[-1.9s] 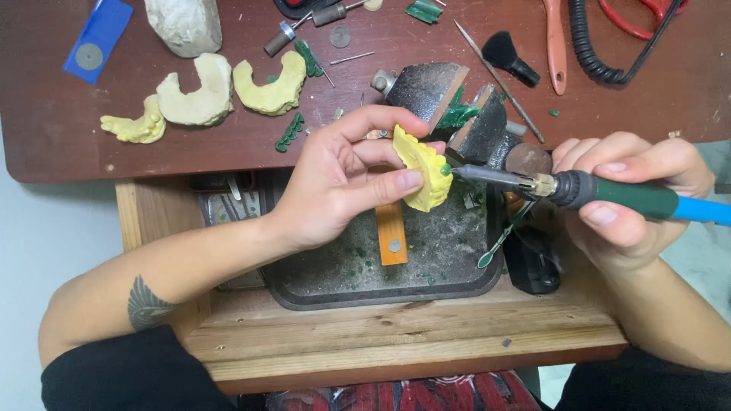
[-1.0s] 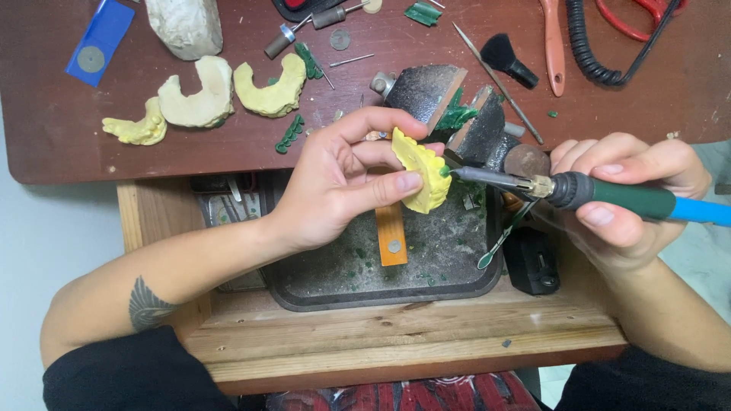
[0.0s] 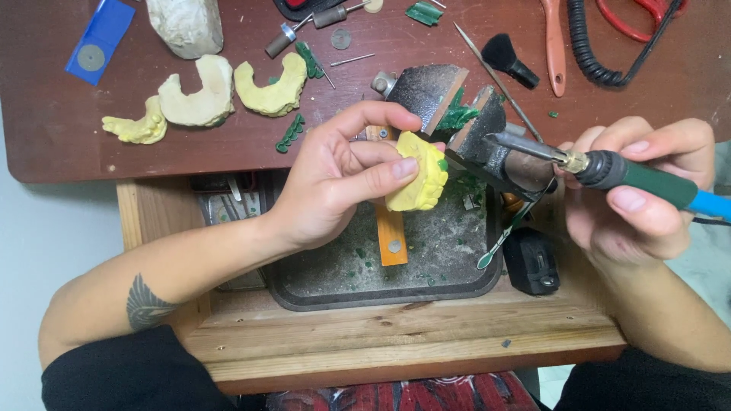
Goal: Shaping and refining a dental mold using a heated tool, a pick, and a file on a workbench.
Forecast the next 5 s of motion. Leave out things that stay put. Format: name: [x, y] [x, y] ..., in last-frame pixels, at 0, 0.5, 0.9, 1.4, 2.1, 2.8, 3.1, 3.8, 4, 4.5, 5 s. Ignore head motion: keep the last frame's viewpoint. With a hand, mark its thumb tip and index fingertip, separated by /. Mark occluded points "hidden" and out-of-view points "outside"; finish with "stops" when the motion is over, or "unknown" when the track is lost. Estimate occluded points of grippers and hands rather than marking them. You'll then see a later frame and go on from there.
soldering iron with green and blue handle: [617, 172] [607, 167] [600, 164] [601, 164] [589, 197] stops
right hand: [621, 197]/[639, 157] [608, 176]/[637, 156] [604, 176]/[630, 153] [603, 175]/[633, 154] [579, 214]/[605, 184] [576, 216]/[605, 185] [578, 214]/[607, 185] [576, 218]/[607, 187] [573, 216]/[606, 185] [574, 213]/[604, 185] [582, 214]/[610, 185]

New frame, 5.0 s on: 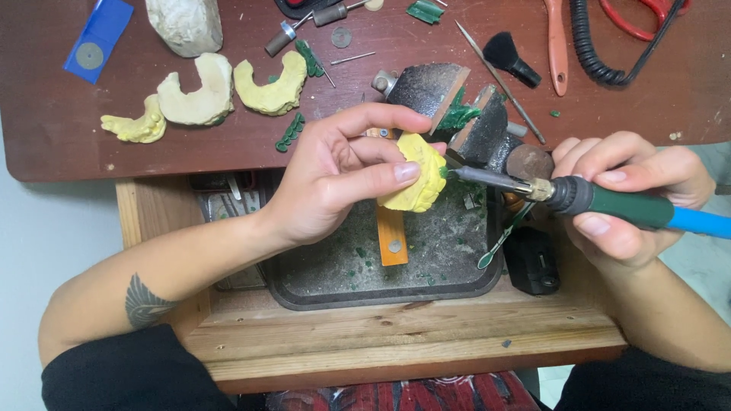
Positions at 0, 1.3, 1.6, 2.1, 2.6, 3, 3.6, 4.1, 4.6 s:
left hand: [410, 175]/[427, 127] [410, 177]/[427, 128] [414, 188]/[431, 134] stops
right hand: [583, 215]/[612, 185] [586, 219]/[613, 189] [590, 227]/[613, 193] stops

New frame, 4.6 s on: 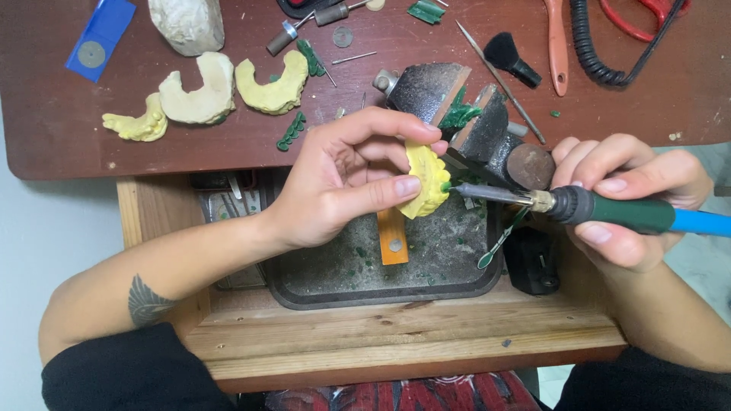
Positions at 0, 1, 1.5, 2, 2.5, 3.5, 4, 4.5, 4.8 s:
soldering iron with green and blue handle: [593, 208] [594, 206] [594, 208] [596, 206] [595, 207] [599, 205] [616, 198] [621, 185] [614, 170]
left hand: [417, 188]/[432, 137] [417, 190]/[432, 136] [417, 188]/[430, 137] [416, 188]/[433, 135] [415, 188]/[432, 137] [415, 188]/[432, 137] [418, 196]/[435, 146] [422, 197]/[413, 151] [423, 203]/[408, 167]
right hand: [585, 227]/[610, 194] [586, 224]/[611, 190] [587, 227]/[611, 193] [590, 227]/[616, 191] [586, 225]/[613, 192] [594, 221]/[617, 190] [622, 220]/[634, 181] [622, 204]/[644, 171] [613, 181]/[642, 157]

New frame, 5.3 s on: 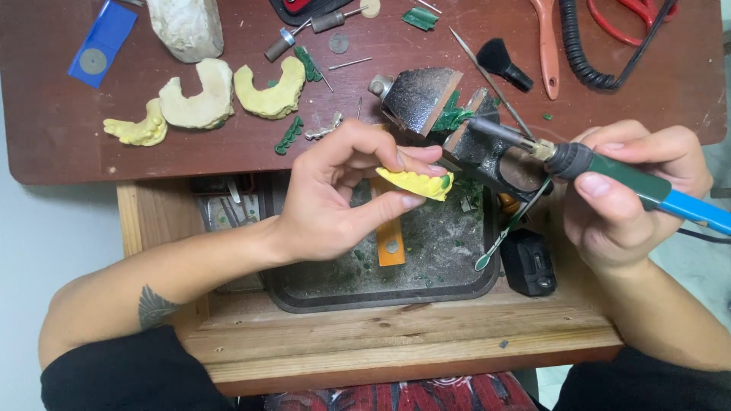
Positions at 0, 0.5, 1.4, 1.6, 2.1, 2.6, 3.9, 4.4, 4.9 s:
soldering iron with green and blue handle: [588, 167] [591, 170] [581, 202] [581, 202] [584, 203] [589, 168] [588, 194] [588, 167] [591, 168]
right hand: [588, 179]/[615, 154] [593, 180]/[617, 157] [574, 219]/[599, 187] [574, 217]/[599, 189] [580, 218]/[600, 189] [589, 178]/[615, 158] [586, 212]/[607, 180] [586, 176]/[612, 156] [592, 178]/[615, 158]

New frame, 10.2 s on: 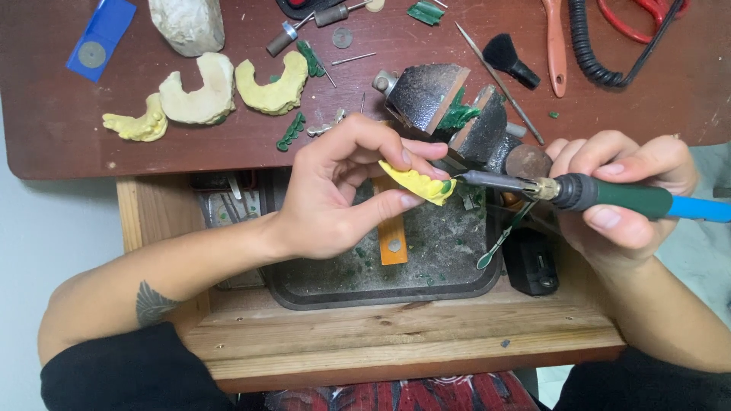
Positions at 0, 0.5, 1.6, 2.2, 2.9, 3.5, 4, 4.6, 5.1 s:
yellow dental mold with green wax: [419, 184] [421, 183] [423, 192] [433, 203] [424, 201] [433, 224] [431, 221] [438, 221] [436, 193]
soldering iron with green and blue handle: [594, 193] [623, 175] [614, 195] [605, 202] [614, 190] [618, 189] [619, 191] [619, 169] [602, 163]
left hand: [421, 200]/[407, 167] [406, 193]/[404, 144] [408, 195]/[425, 165] [416, 207]/[426, 196] [417, 217]/[413, 195] [420, 266]/[418, 269] [418, 264]/[418, 269] [419, 221]/[418, 203] [426, 217]/[402, 191]
right hand: [592, 210]/[611, 177] [632, 190]/[631, 159] [618, 216]/[622, 177] [611, 222]/[615, 183] [622, 213]/[623, 174] [625, 210]/[626, 173] [630, 210]/[627, 173] [623, 186]/[636, 155] [598, 176]/[622, 148]

